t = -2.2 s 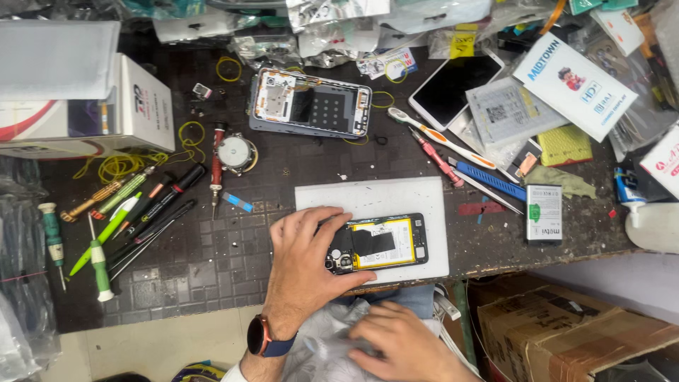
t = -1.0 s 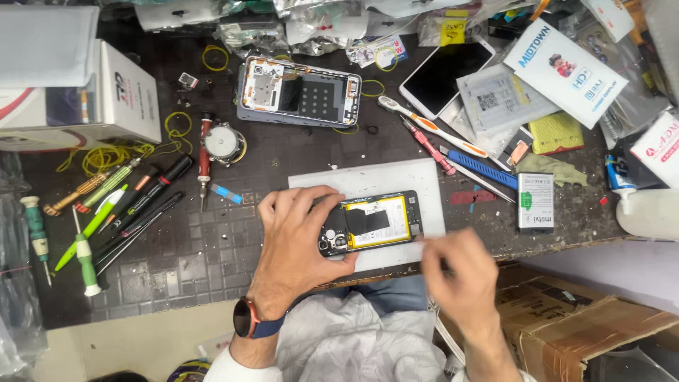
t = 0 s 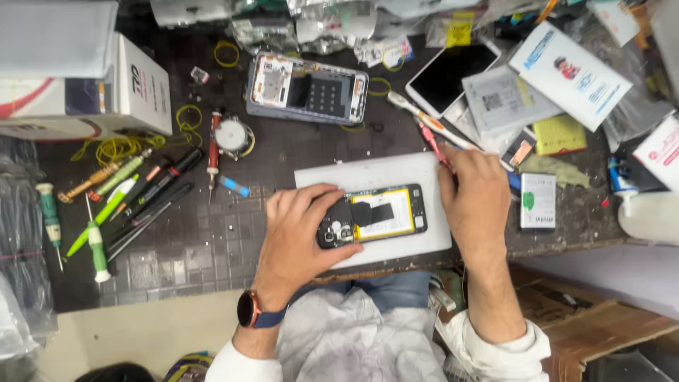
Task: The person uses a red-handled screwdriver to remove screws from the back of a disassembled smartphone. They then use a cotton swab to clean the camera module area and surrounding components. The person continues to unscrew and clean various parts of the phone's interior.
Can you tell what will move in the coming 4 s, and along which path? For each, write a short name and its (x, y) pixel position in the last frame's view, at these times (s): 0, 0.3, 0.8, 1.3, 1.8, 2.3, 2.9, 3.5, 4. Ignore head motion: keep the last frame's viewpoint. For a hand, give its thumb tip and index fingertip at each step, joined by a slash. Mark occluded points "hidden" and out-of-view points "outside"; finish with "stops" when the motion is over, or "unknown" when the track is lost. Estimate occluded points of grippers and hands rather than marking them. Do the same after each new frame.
pink-red handled screwdriver: (433, 143) (438, 149) (439, 202) (395, 198) (382, 200) hidden hidden hidden hidden
yellow rubber band: hidden hidden hidden hidden hidden (277, 207) (277, 207) (265, 200) hidden
left hand: (357, 250)/(339, 195) (357, 252)/(338, 194) (357, 252)/(339, 197) (359, 255)/(339, 202) (357, 253)/(338, 206) (278, 217)/(275, 195) (262, 213)/(258, 203) (268, 212)/(258, 200) (279, 170)/(273, 165)
right hand: (442, 168)/(444, 149) (447, 165)/(452, 147) (434, 206)/(444, 198) (395, 200)/(414, 173) (373, 203)/(392, 181) (363, 208)/(360, 185) (367, 214)/(342, 185) (360, 230)/(329, 205) (364, 204)/(348, 185)

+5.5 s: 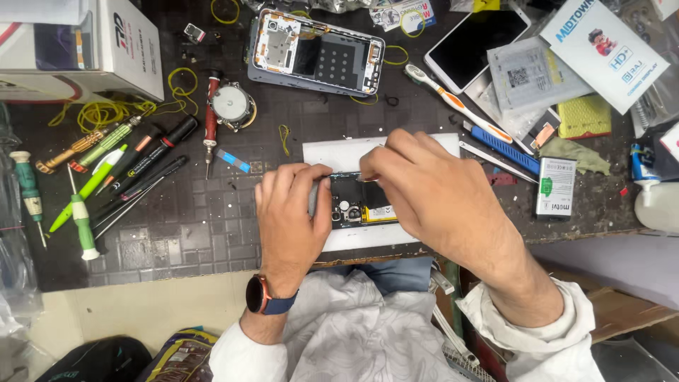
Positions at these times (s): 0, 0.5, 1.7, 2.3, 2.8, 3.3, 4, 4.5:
pink-red handled screwdriver: hidden hidden hidden (372, 176) (370, 175) (384, 170) (401, 164) (374, 167)
left hand: (325, 185)/(326, 171) (325, 184)/(325, 172) (325, 185)/(329, 170) (325, 183)/(329, 170) (327, 184)/(331, 169) (328, 184)/(330, 171) (356, 205)/(335, 170) (355, 206)/(334, 169)
right hand: (377, 180)/(375, 173) (392, 193)/(364, 176) (372, 185)/(364, 170) (385, 194)/(377, 164) (365, 182)/(383, 161) (367, 178)/(377, 165) (393, 170)/(420, 135) (365, 174)/(383, 141)

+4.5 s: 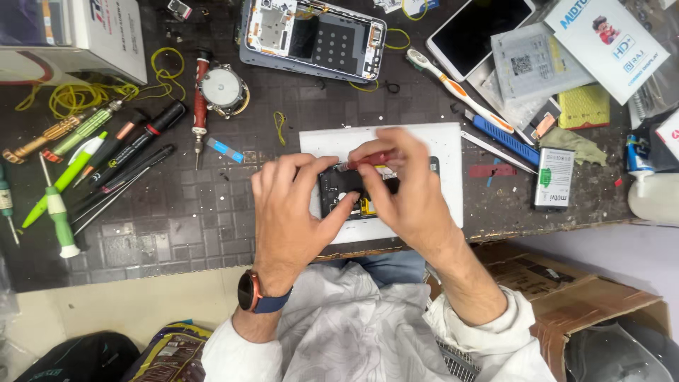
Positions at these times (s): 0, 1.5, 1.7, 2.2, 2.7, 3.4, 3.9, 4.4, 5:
black opened smartphone with yellow-edged battery: (376, 189) (368, 188) (368, 190) (365, 189) stops
left hand: (352, 199)/(331, 160) (343, 194)/(322, 162) (343, 192)/(323, 162) (343, 190)/(323, 164) (343, 192)/(319, 166) (347, 199)/(321, 163) (350, 197)/(318, 159) (354, 206)/(306, 138) (351, 204)/(314, 147)
right hand: (364, 166)/(384, 132) (331, 177)/(343, 162) (347, 178)/(345, 164) (353, 184)/(338, 164) (359, 185)/(333, 170) (350, 186)/(327, 164) (354, 180)/(327, 162) (347, 178)/(332, 171) (340, 191)/(316, 168)

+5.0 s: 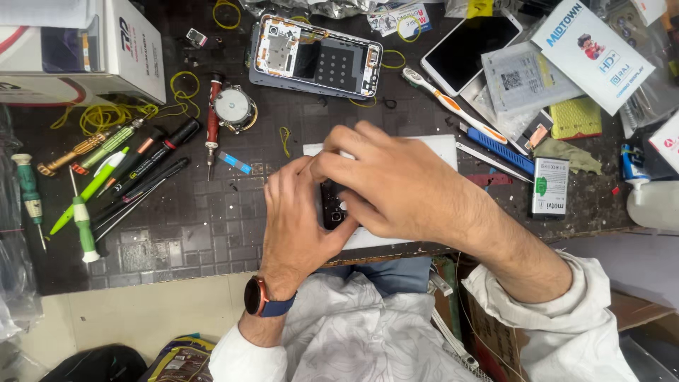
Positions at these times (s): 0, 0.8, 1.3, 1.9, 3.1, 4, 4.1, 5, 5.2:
pink-red handled screwdriver: hidden hidden hidden hidden (380, 156) (411, 188) (411, 186) hidden hidden
black opened smartphone with yellow-edged battery: (365, 196) (367, 197) (366, 197) (369, 198) (377, 198) stops
left hand: (358, 211)/(322, 157) (351, 208)/(326, 168) (347, 206)/(327, 166) (346, 201)/(329, 170) (336, 189)/(331, 184) (282, 204)/(275, 198) (279, 213)/(271, 207) (312, 213)/(303, 199) (320, 205)/(323, 180)
right hand: (347, 196)/(325, 174) (354, 185)/(337, 172) (349, 188)/(342, 170) (337, 182)/(344, 157) (394, 150)/(391, 136) (390, 197)/(425, 163) (389, 196)/(424, 162) (388, 206)/(366, 193) (374, 219)/(368, 206)

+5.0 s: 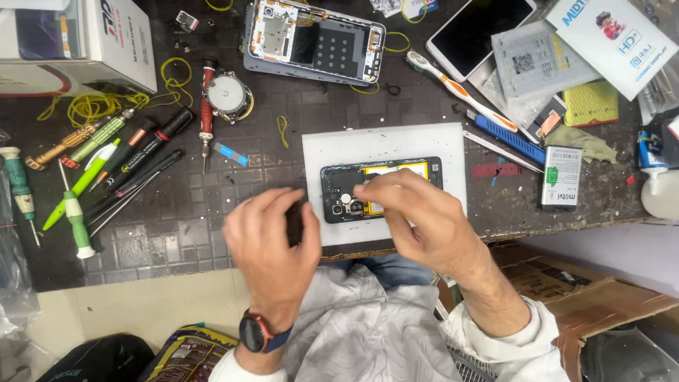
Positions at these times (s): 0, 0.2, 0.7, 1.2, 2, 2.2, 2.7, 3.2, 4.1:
left hand: (305, 209)/(295, 194) (314, 199)/(316, 173) (311, 204)/(314, 170) (310, 204)/(313, 170) (312, 202)/(313, 172) (311, 201)/(312, 172) (312, 201)/(311, 173) (311, 204)/(312, 176) (331, 214)/(326, 207)
right hand: (384, 201)/(361, 189) (370, 215)/(363, 203) (372, 204)/(382, 199) (371, 212)/(366, 196) (385, 203)/(365, 188) (374, 192)/(382, 176) (373, 198)/(383, 186) (378, 203)/(382, 186) (409, 189)/(412, 185)

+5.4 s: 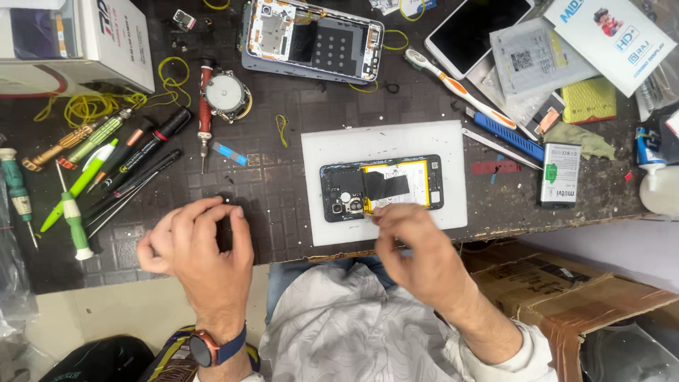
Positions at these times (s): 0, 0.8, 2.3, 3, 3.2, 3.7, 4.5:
left hand: (238, 210)/(231, 213) (266, 211)/(260, 211) (308, 212)/(305, 209) (321, 196)/(317, 192) (320, 195)/(316, 189) (319, 196)/(314, 190) (319, 200)/(314, 191)
right hand: (382, 232)/(390, 226) (393, 242)/(374, 225) (375, 241)/(366, 227) (379, 234)/(379, 209) (394, 241)/(379, 227) (388, 233)/(369, 210) (372, 222)/(376, 202)

